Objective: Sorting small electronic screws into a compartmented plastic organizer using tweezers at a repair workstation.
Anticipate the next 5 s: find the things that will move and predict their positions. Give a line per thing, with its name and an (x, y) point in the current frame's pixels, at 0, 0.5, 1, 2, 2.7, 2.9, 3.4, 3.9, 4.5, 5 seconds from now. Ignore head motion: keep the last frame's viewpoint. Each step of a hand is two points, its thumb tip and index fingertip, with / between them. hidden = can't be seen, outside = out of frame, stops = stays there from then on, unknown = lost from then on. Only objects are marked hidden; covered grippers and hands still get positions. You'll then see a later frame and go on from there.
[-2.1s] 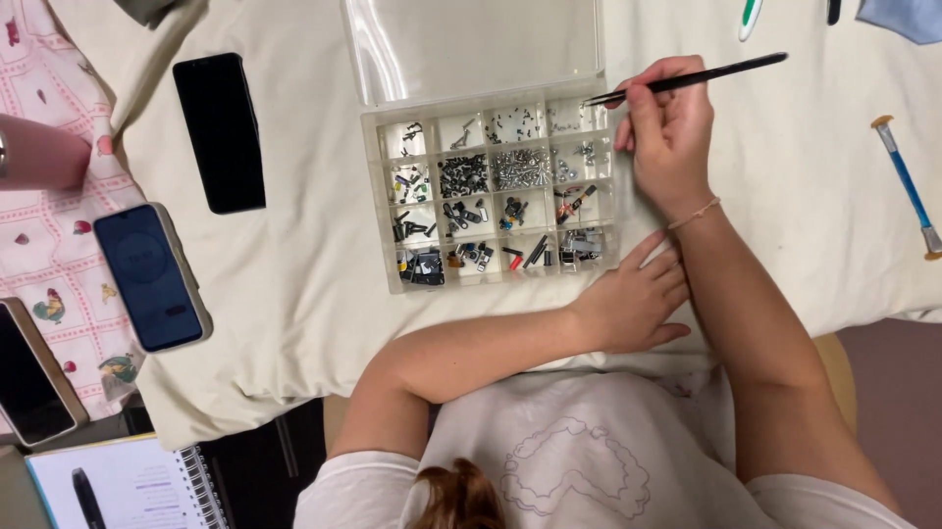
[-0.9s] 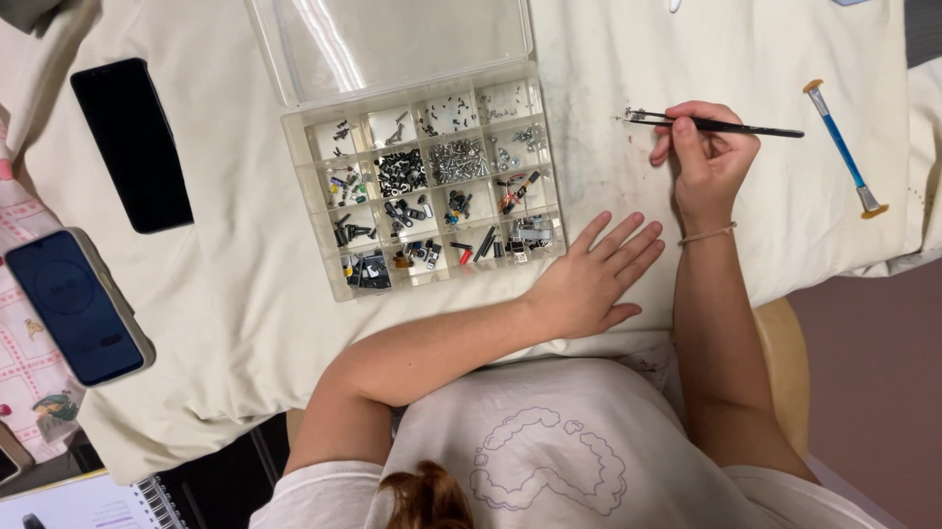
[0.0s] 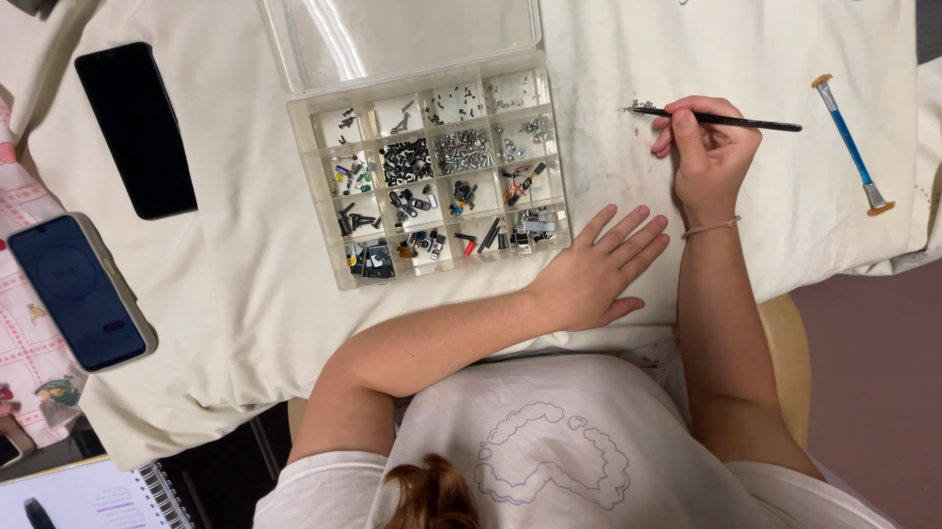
black tweezers: (714, 118) (683, 91) (744, 116) (727, 121) (718, 131) (717, 130) (723, 121) (593, 75) (720, 106) (680, 135)
right hand: (676, 106)/(669, 111) (659, 78)/(646, 80) (720, 102)/(707, 97) (697, 109)/(697, 96) (683, 117)/(679, 119) (680, 116)/(678, 117) (687, 108)/(678, 114) (553, 70)/(548, 73) (706, 112)/(703, 102) (690, 147)/(678, 116)

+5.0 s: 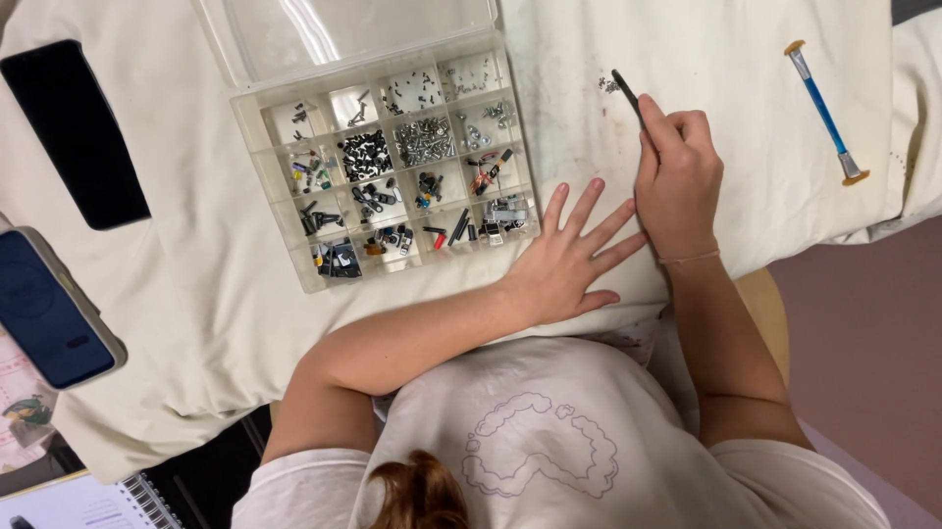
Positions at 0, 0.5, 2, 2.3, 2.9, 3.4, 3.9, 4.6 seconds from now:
black tweezers: (645, 119) (643, 126) (652, 130) (654, 124) (739, 64) (723, 46) (710, 44) (718, 49)
right hand: (656, 131)/(641, 99) (655, 141)/(642, 109) (663, 142)/(646, 112) (669, 135)/(649, 105) (710, 68)/(732, 58) (700, 28)/(725, 27) (688, 29)/(724, 12) (704, 37)/(733, 19)

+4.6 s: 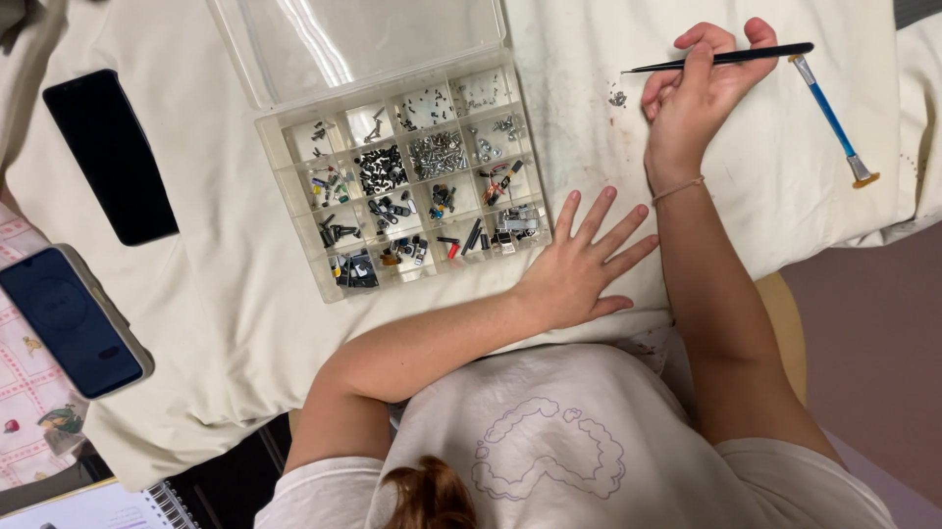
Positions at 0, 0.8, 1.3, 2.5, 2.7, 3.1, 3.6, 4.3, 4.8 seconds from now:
black tweezers: (720, 59) (706, 56) (716, 67) (727, 74) (725, 65) (715, 92) (706, 102) (606, 82) (713, 89)
left hand: (632, 307)/(659, 239) (631, 312)/(655, 240) (631, 309)/(657, 240) (631, 309)/(657, 243) (629, 309)/(657, 244) (630, 310)/(656, 244) (632, 307)/(660, 242) (632, 307)/(636, 250) (631, 309)/(658, 240)
right hand: (706, 48)/(734, 30) (704, 42)/(729, 7) (692, 47)/(714, 45) (705, 55)/(734, 42) (706, 58)/(698, 57) (679, 87)/(694, 82) (672, 97)/(679, 93) (568, 81)/(584, 77) (679, 83)/(677, 73)

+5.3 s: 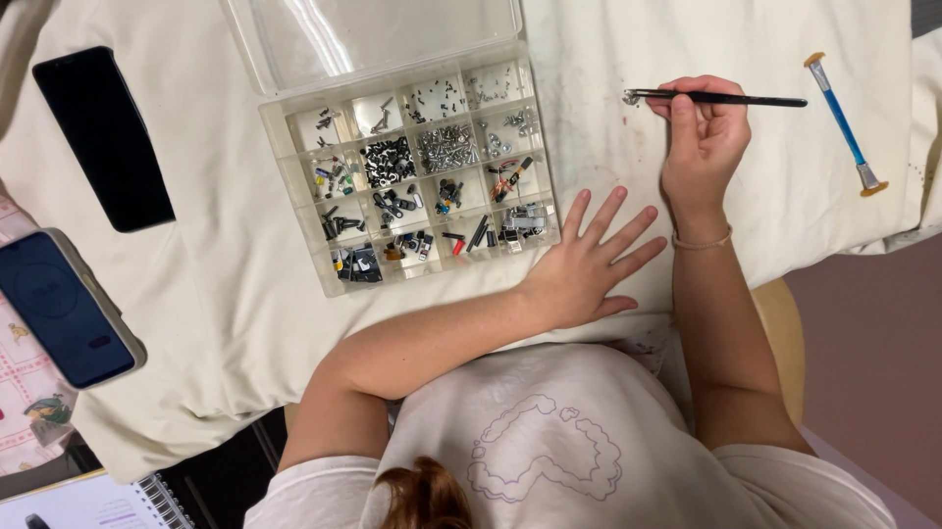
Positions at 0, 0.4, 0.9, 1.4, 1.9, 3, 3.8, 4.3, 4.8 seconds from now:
black tweezers: (717, 97) (719, 96) (720, 95) (683, 59) (736, 49) (741, 90) (723, 63) (731, 102) (738, 92)
right hand: (683, 94)/(681, 87) (685, 92)/(683, 86) (685, 92)/(684, 85) (653, 57)/(654, 49) (695, 46)/(702, 33) (709, 85)/(708, 83) (688, 57)/(699, 42) (700, 99)/(721, 97) (714, 86)/(736, 86)

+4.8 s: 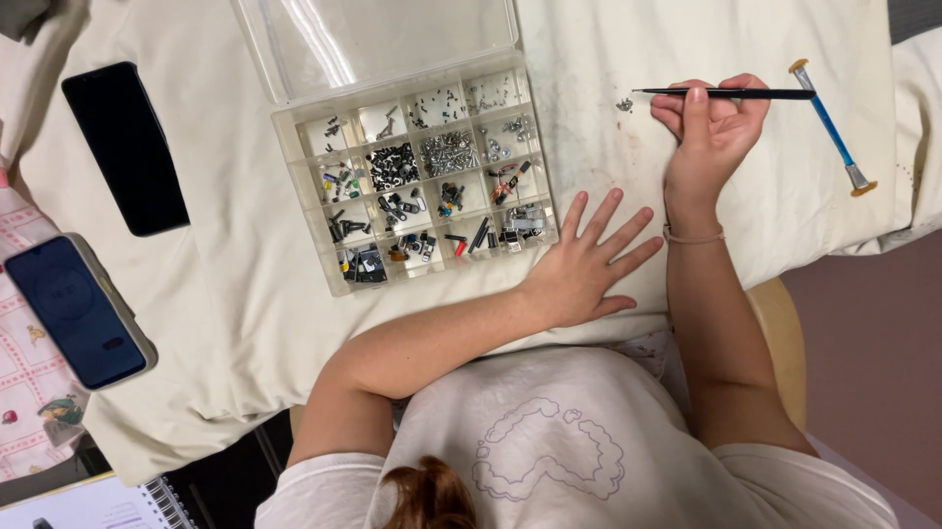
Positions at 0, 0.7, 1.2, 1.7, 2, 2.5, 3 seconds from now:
black tweezers: (724, 93) (683, 77) (712, 106) (709, 105) (715, 93) (679, 47) (714, 114)
left hand: (634, 307)/(663, 242) (632, 309)/(640, 242) (632, 309)/(655, 232) (633, 308)/(655, 232) (633, 306)/(656, 232) (632, 312)/(647, 237) (635, 306)/(659, 233)
right hand: (701, 88)/(722, 87) (648, 68)/(678, 64) (685, 98)/(701, 98) (681, 100)/(696, 98) (704, 87)/(714, 88) (635, 46)/(660, 30) (690, 134)/(704, 85)

